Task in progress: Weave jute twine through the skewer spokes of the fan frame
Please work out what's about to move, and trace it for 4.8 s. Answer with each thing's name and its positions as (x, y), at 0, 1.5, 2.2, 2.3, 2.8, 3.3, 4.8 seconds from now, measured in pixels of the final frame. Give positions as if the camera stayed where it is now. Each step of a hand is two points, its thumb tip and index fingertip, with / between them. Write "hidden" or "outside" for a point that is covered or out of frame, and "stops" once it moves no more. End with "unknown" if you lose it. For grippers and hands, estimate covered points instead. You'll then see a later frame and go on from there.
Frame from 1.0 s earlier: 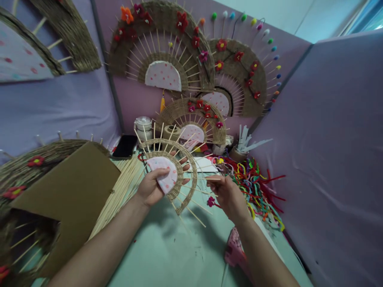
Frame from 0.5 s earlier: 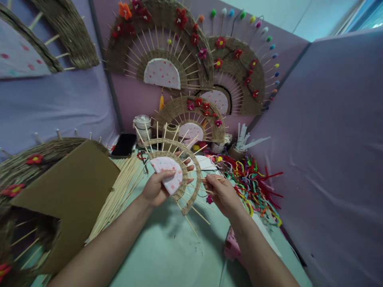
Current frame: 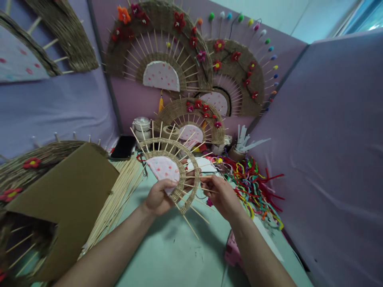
small jute and skewer fan frame with polka-dot center: (172, 168) (159, 162) (147, 156) (147, 157) (148, 157) (146, 161) (168, 166)
loose strand of jute twine: (201, 180) (194, 192) (197, 185) (197, 186) (198, 189) (181, 196) (204, 196)
left hand: (177, 185)/(192, 172) (171, 175)/(181, 157) (163, 170)/(172, 150) (163, 170)/(171, 150) (163, 168)/(176, 158) (161, 164)/(163, 149) (178, 169)/(194, 172)
right hand: (211, 174)/(201, 179) (218, 188)/(198, 192) (220, 194)/(207, 192) (220, 196)/(207, 194) (222, 198)/(208, 196) (189, 205)/(184, 198) (201, 191)/(199, 193)

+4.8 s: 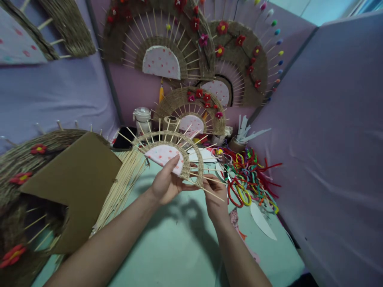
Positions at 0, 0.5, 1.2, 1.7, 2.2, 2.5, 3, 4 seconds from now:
small jute and skewer fan frame with polka-dot center: (169, 154) (169, 153) (170, 151) (179, 159) (180, 161) (177, 156) (177, 155) (186, 166)
loose strand of jute twine: (204, 183) (204, 182) (210, 185) (210, 188) (207, 183) (203, 179) (205, 179) (211, 177)
left hand: (179, 157)/(195, 159) (181, 160)/(194, 161) (179, 162)/(193, 167) (184, 169)/(196, 174) (183, 169)/(202, 170) (176, 167)/(195, 161) (175, 166)/(191, 165) (179, 180)/(203, 176)
right hand: (201, 178)/(200, 179) (204, 178)/(202, 180) (221, 183)/(223, 182) (215, 180)/(214, 184) (209, 180)/(208, 183) (207, 177)/(207, 180) (216, 177)/(216, 175) (210, 173)/(210, 174)

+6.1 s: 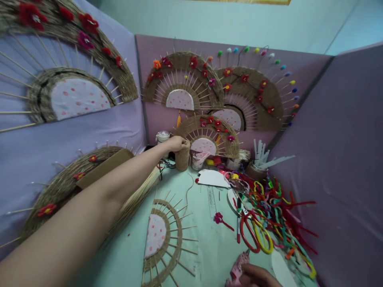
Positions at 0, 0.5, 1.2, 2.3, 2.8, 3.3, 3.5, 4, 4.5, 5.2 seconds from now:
spool of jute twine: (182, 156) (174, 177) (179, 182) (163, 155) (159, 151) (191, 140) (170, 159) (143, 142) (191, 131) (145, 144)
loose strand of jute twine: (189, 188) (189, 188) (208, 187) (200, 228) (206, 220) (204, 217) (203, 214) (204, 216) (198, 217) (204, 213)
left hand: (188, 148)/(185, 148) (168, 162)/(170, 166) (154, 147)/(154, 153) (144, 126)/(148, 132) (142, 124)/(144, 129) (166, 124)/(168, 129) (163, 133)/(163, 136) (144, 120)/(144, 124) (155, 114)/(158, 115) (143, 118)/(142, 120)

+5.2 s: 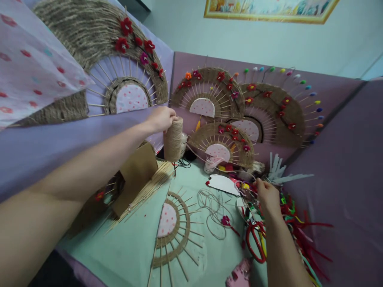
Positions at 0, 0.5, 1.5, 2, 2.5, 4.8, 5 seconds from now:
spool of jute twine: (174, 139) (218, 138) (220, 142) (188, 123) (204, 139) (177, 140) (186, 141)
loose strand of jute twine: (213, 210) (210, 208) (210, 206) (210, 206) (207, 200) (210, 205) (211, 204)
left hand: (175, 117)/(175, 119) (188, 126)/(191, 126) (193, 125)/(194, 128) (168, 116)/(170, 117) (182, 120)/(184, 121) (169, 115)/(169, 121) (180, 122)/(180, 128)
right hand: (253, 179)/(250, 185) (209, 160)/(202, 157) unknown

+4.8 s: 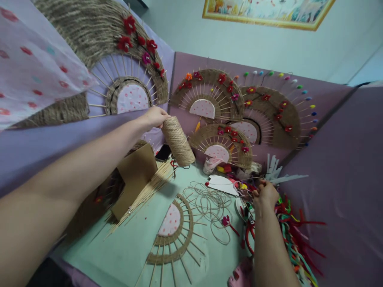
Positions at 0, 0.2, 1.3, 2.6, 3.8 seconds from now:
small jute and skewer fan frame with polka-dot center: (177, 227) (177, 227) (177, 227) (186, 198) (190, 192)
spool of jute twine: (178, 142) (186, 143) (199, 157) stops
loose strand of jute twine: (210, 206) (211, 205) hidden (213, 196) (208, 215)
left hand: (171, 117)/(170, 122) (181, 124)/(181, 130) (200, 146)/(203, 139) (199, 177)/(200, 178) (196, 167)/(197, 171)
right hand: (264, 174)/(260, 173) (270, 175)/(268, 178) unknown

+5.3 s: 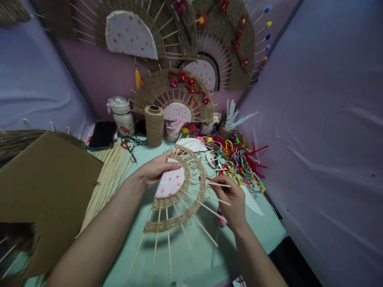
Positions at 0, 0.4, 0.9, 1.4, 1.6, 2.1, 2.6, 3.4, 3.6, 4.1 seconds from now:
small jute and skewer fan frame with polka-dot center: (177, 187) (166, 194) (169, 204) (167, 204) (167, 203) (168, 208) (178, 209) (169, 215) stops
loose strand of jute twine: (208, 180) (202, 193) (205, 180) (204, 182) (205, 184) (211, 175) (198, 172) (192, 165) (192, 163) (190, 162)
left hand: (183, 167)/(184, 154) (177, 175)/(180, 159) (181, 183)/(188, 165) (181, 185)/(186, 168) (181, 185)/(186, 168) (184, 190)/(191, 172) (189, 180)/(190, 184) (187, 180)/(191, 180) (190, 183)/(191, 175) (189, 183)/(191, 173)
right hand: (211, 181)/(211, 185) (212, 188)/(215, 192) (208, 182)/(208, 187) (211, 183)/(211, 186) (212, 183)/(213, 188) (221, 177)/(219, 180) (203, 174)/(202, 179) (200, 173)/(199, 178) (198, 173)/(199, 178) (197, 172)/(200, 176)

